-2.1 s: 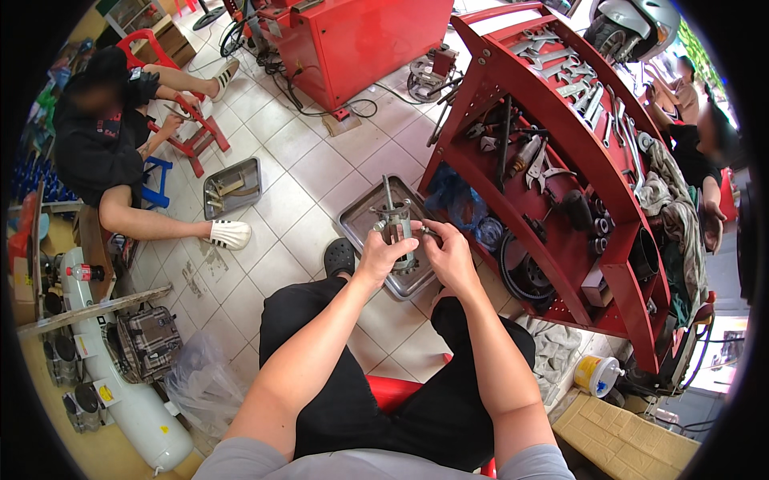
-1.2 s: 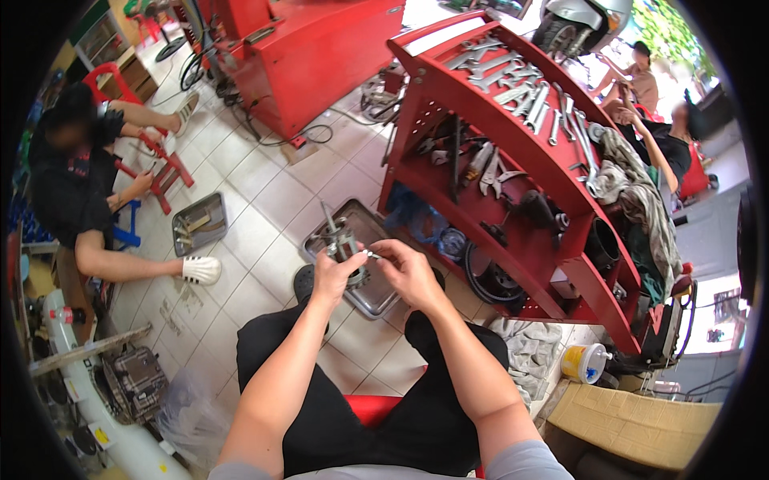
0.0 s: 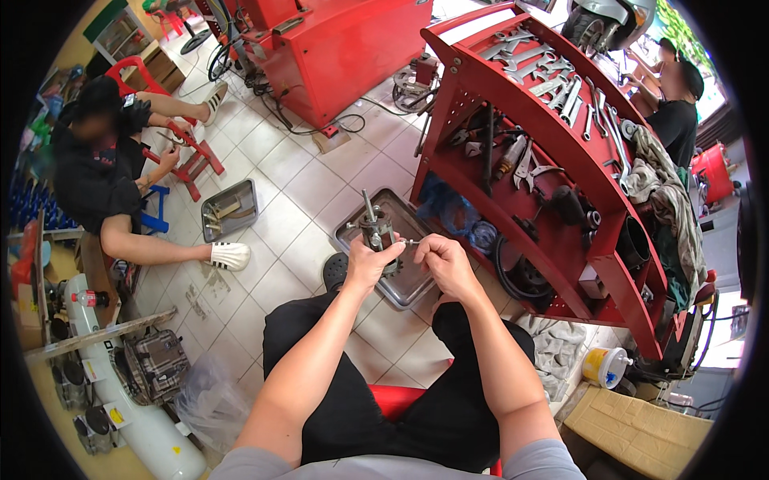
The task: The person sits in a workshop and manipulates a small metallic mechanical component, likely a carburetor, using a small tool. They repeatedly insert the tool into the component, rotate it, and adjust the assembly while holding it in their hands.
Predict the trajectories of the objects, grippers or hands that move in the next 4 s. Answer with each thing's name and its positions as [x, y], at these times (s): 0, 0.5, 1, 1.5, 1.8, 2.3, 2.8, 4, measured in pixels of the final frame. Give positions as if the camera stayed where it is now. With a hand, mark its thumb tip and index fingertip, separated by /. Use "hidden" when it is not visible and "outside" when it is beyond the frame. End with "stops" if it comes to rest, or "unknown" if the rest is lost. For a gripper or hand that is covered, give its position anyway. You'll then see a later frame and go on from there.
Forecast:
right hand: [423, 251]/[413, 251] [421, 246]/[410, 244] [423, 242]/[414, 230] [423, 245]/[414, 244] [424, 244]/[415, 244] [425, 249]/[415, 240] [424, 257]/[411, 242] [424, 252]/[416, 248]

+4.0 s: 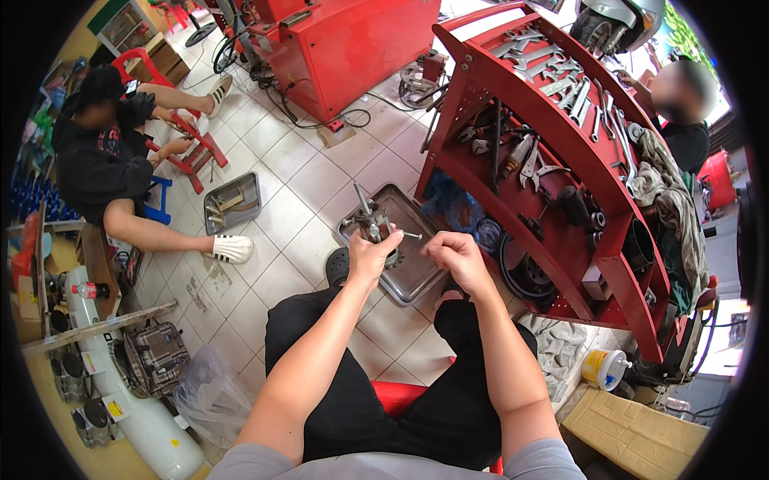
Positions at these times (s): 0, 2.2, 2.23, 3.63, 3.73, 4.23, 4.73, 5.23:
metal puller assembly with threaded rod: [374, 226] [376, 227] [377, 227] [391, 252] [393, 254] [383, 251] [382, 247] [402, 246]
small silver bolt: [412, 235] [414, 237] [414, 237] [426, 266] hidden hidden hidden hidden
left hand: [400, 232]/[392, 228] [402, 233]/[394, 230] [402, 233]/[394, 230] [407, 261]/[399, 261] [412, 260]/[404, 262] [404, 255]/[395, 257] [403, 251]/[392, 252] [418, 255]/[411, 252]
right hand: [431, 248]/[423, 244] [421, 238]/[424, 238] [421, 237]/[424, 238] [429, 265]/[432, 260] [427, 276]/[429, 271] [422, 298]/[421, 293] [427, 290]/[424, 287] [429, 206]/[425, 215]

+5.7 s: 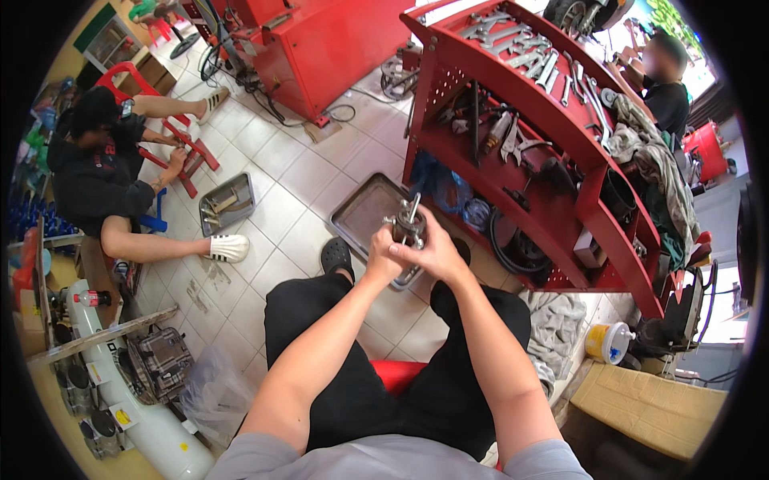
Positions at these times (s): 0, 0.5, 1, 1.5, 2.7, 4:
metal puller assembly with threaded rod: [408, 228] [419, 214] [422, 215] [415, 225] [420, 217] [423, 214]
left hand: [415, 241]/[407, 228] [387, 229]/[392, 202] [394, 221]/[394, 212] [393, 219]/[391, 215] stops
right hand: [395, 246]/[411, 209] [402, 224]/[419, 195] [404, 225]/[424, 190] [402, 226]/[407, 221] [402, 230]/[421, 192] [405, 225]/[423, 191]

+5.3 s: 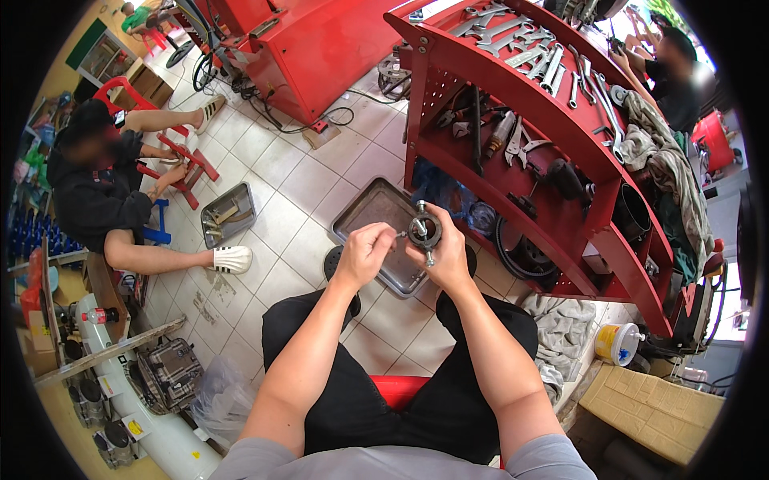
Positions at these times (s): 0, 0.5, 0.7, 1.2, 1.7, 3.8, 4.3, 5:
metal puller assembly with threaded rod: [424, 232] [428, 229] [425, 230] [425, 229] [426, 229] [415, 237] [410, 238] [408, 239]
left hand: [395, 232]/[393, 233] [398, 233]/[394, 230] [396, 233]/[391, 232] [396, 233]/[393, 235] [394, 229]/[392, 237] [392, 222]/[392, 217] [385, 215]/[386, 220] [380, 216]/[384, 205]
right hand: [407, 245]/[425, 204] [408, 242]/[427, 206] [407, 243]/[425, 205] [406, 243]/[426, 205] [408, 243]/[426, 206] [396, 235]/[399, 229] stops

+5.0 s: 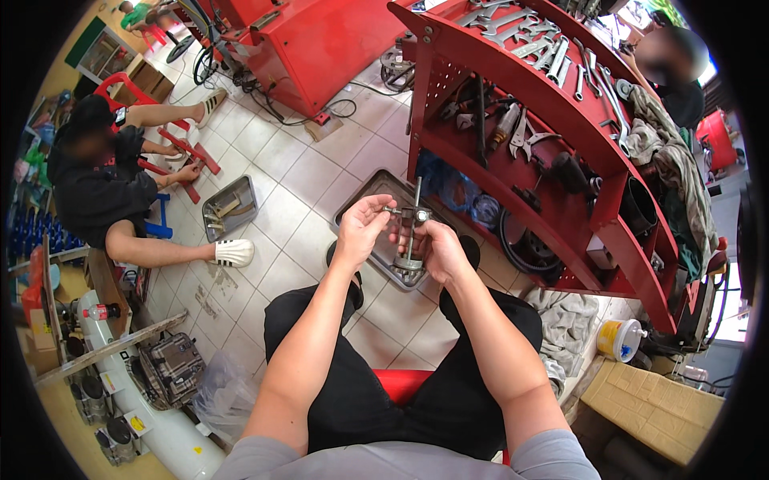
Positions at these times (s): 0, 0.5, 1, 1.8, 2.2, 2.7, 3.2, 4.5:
metal puller assembly with threaded rod: [412, 230] [412, 230] [408, 234] [412, 232] [411, 232] [415, 230] [415, 228] [394, 245]
left hand: [384, 207]/[388, 196] [382, 205]/[386, 195] [378, 200]/[381, 212] [375, 197]/[387, 204] [376, 199]/[380, 215] [383, 204]/[386, 219] [380, 199]/[388, 209] [372, 221]/[389, 219]
right hand: [417, 229]/[400, 224] [418, 229]/[401, 225] [414, 232]/[395, 227] [417, 231]/[398, 225] [416, 231]/[397, 225] [419, 229]/[403, 225] [419, 231]/[401, 222] [401, 254]/[391, 244]

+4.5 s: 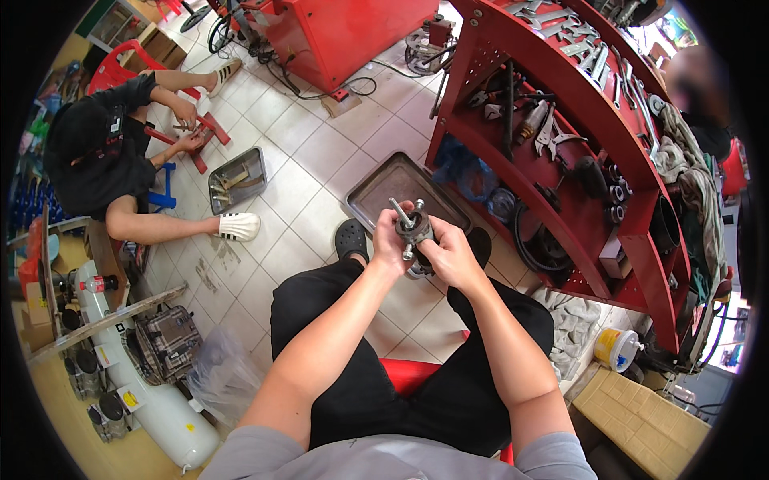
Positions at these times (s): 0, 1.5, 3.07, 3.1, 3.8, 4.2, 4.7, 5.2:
metal puller assembly with threaded rod: [413, 232] [467, 220] [462, 212] [463, 212] [463, 212] [463, 214] stops
left hand: [392, 205]/[409, 204] [422, 263]/[421, 266] [437, 209]/[436, 185] [437, 209]/[436, 185] [427, 194]/[429, 189] stops
right hand: [422, 242]/[411, 230] [471, 219]/[459, 212] [444, 207]/[450, 201] [444, 207]/[451, 202] [446, 208]/[450, 199] [446, 212]/[448, 203] [442, 219]/[446, 206] [447, 221]/[447, 203]

